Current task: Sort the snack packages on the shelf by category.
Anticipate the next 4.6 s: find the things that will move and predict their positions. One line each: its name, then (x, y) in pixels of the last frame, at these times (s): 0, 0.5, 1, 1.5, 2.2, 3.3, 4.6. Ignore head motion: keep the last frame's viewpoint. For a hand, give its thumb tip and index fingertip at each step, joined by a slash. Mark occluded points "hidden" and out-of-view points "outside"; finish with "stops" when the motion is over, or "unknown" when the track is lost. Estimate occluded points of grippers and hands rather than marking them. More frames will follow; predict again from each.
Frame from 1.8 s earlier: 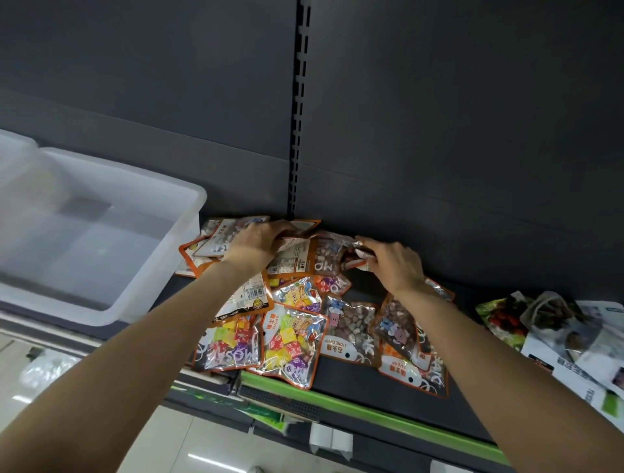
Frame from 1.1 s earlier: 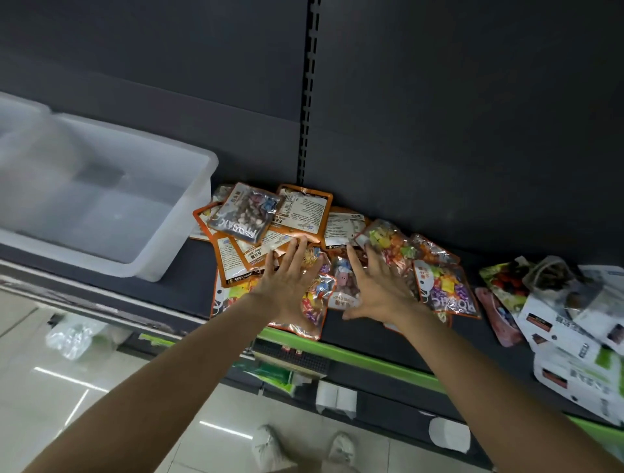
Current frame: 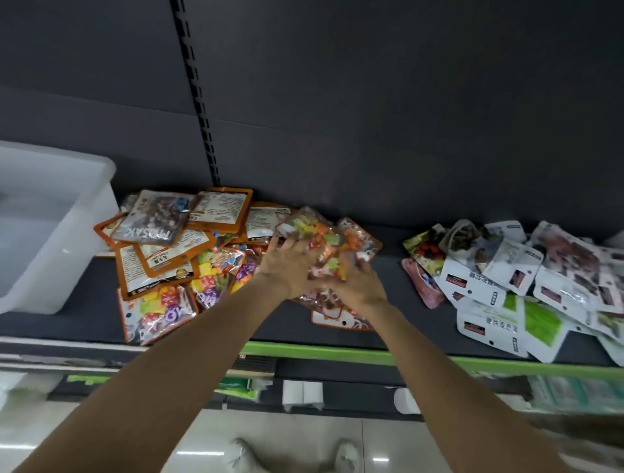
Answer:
orange-edged bag of colorful candy: (333, 268) (338, 283) stops
candy pouch with berry picture: (429, 250) (429, 250) (458, 249) (472, 254) (473, 250) hidden (502, 254)
left hand: (329, 277)/(323, 241) (432, 279)/(426, 250) (441, 258)/(442, 239) (496, 296)/(461, 252) (503, 309)/(500, 287) (532, 263)/(522, 268) (588, 260)/(576, 251)
right hand: (319, 275)/(340, 249) (447, 285)/(457, 244) (514, 252)/(501, 241) (523, 304)/(524, 254) (559, 293)/(545, 281) (592, 283)/(573, 259) outside

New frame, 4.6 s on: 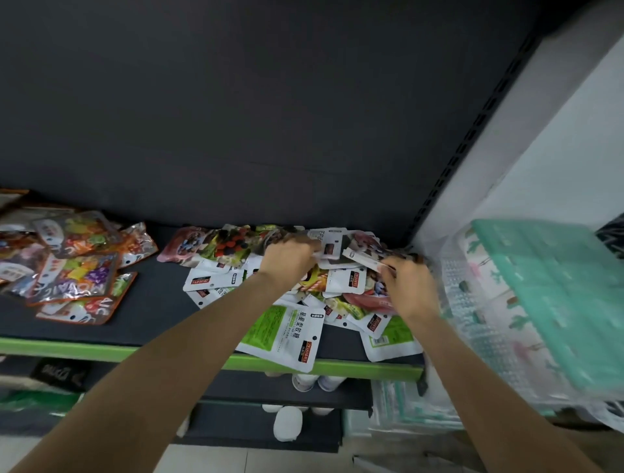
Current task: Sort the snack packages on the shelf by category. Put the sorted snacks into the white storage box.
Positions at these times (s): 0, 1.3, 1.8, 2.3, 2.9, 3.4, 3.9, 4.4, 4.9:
white plum pouch with yellow label: (327, 244) outside outside outside outside outside outside outside outside
white pouch with olive-brown label: (367, 259) outside outside outside outside outside outside outside outside
left hand: (319, 251)/(320, 244) outside outside outside outside outside outside outside outside
right hand: (383, 265)/(380, 269) outside outside outside outside outside outside outside outside

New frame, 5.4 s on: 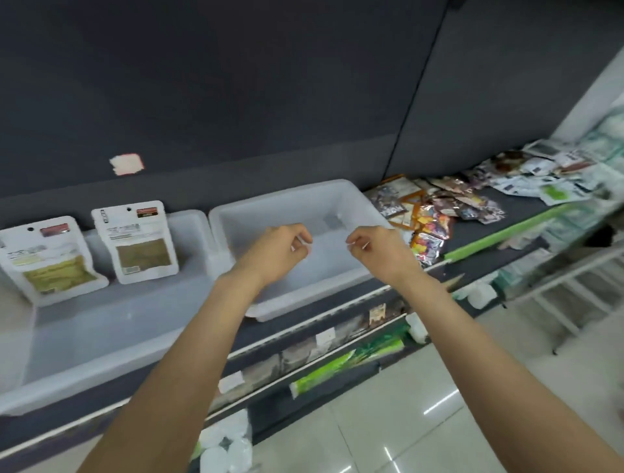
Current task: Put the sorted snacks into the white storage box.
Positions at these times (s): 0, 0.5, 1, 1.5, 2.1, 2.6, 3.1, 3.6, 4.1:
white pouch with purple label: hidden hidden hidden hidden hidden (546, 142) (561, 132) (564, 130) (578, 141)
chocolate candy pouch with pink bowl picture: hidden (543, 148) (543, 148) (543, 148) (543, 148) (544, 147) (535, 153) (550, 141) (560, 139)
left hand: (307, 246)/(310, 243) (520, 233)/(517, 233) (596, 168)/(594, 171) (597, 151)/(596, 152) (553, 164)/(536, 153) (545, 142)/(539, 146) (557, 121)/(553, 125) (562, 118)/(557, 119) (576, 124)/(570, 125)
right hand: (351, 244)/(346, 242) (552, 248)/(539, 250) (621, 188)/(607, 191) (623, 159)/(611, 159) (567, 148)/(561, 141) (554, 157)/(546, 147) (554, 160)/(547, 149) (566, 137)/(561, 135) (568, 127)/(563, 129)

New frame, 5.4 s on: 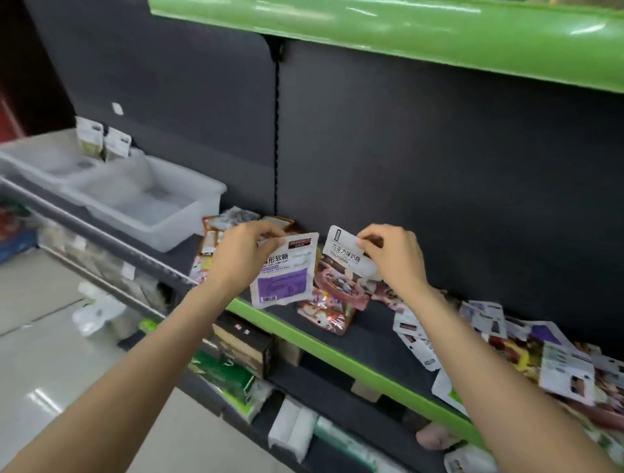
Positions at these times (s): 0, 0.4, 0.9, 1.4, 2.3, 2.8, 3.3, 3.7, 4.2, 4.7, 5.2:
white pouch with purple label: (286, 270) (129, 231) (55, 156) outside (41, 127) (66, 132) (47, 123) (38, 117) hidden hidden hidden
chocolate candy pouch with pink bowl picture: (346, 268) (200, 223) (113, 159) (49, 130) (90, 145) (107, 150) (95, 153) (91, 159) (91, 159) hidden hidden
left hand: (281, 236)/(284, 238) (128, 192)/(135, 197) (46, 129)/(53, 130) outside (50, 116)/(55, 118) (76, 118)/(83, 121) (63, 112)/(71, 110) (58, 117)/(69, 119) (70, 194)/(87, 198) (141, 256)/(158, 260) (329, 304)/(339, 308)
right hand: (357, 241)/(355, 242) (203, 195)/(202, 198) (106, 135)/(105, 139) (39, 103)/(38, 106) (83, 125)/(86, 127) (105, 127)/(106, 130) (89, 129)/(99, 127) (73, 135)/(84, 134) (74, 215)/(92, 221) (137, 303)/(160, 306) (332, 366)/(348, 366)

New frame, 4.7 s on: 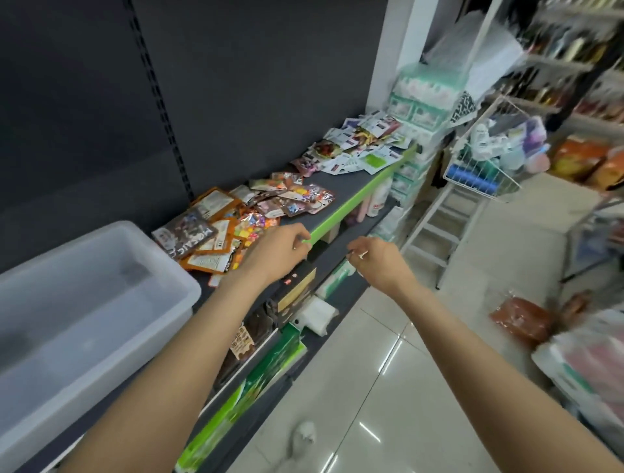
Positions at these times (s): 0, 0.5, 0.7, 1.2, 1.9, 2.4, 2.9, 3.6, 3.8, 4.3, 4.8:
candy pouch with yellow cup picture: hidden (364, 135) (364, 135) (364, 135) (364, 141) (363, 139) (361, 133) (385, 116) (384, 117) (393, 123) (397, 127)
chocolate candy pouch with pink bowl picture: hidden hidden hidden (400, 103) (384, 118) (382, 120) (381, 125) (393, 85) (394, 86) hidden hidden
left hand: (308, 241)/(310, 235) (375, 147)/(373, 148) (381, 131)/(380, 133) (389, 108)/(389, 110) (379, 128)/(363, 113) (364, 113)/(360, 112) (355, 108)/(354, 109) (376, 90)/(374, 92) (375, 92)/(374, 93) (386, 142)/(377, 139) (385, 156)/(372, 151)
right hand: (351, 252)/(348, 245) (400, 164)/(395, 163) (406, 146)/(402, 146) (413, 113)/(405, 116) (390, 121)/(384, 116) (377, 122)/(378, 108) (375, 115)/(372, 112) (394, 87)/(394, 86) (390, 90)/(390, 91) (401, 100)/(397, 102) (405, 108)/(402, 108)

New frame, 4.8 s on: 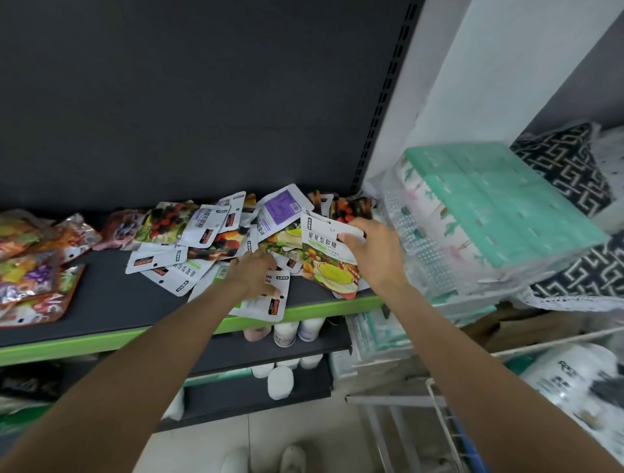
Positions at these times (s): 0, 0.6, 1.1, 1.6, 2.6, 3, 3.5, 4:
candy pouch with yellow cup picture: (331, 254) (322, 261) (311, 265) (289, 295) outside outside outside hidden
white pouch with bright green label: (249, 295) (237, 309) (238, 307) (213, 303) outside outside hidden hidden
left hand: (279, 290)/(276, 263) (275, 307)/(272, 274) (265, 265)/(256, 263) (195, 260)/(193, 269) unknown
right hand: (343, 231)/(342, 227) (331, 244)/(330, 242) (317, 250)/(318, 244) (297, 252)/(301, 254) outside outside outside unknown

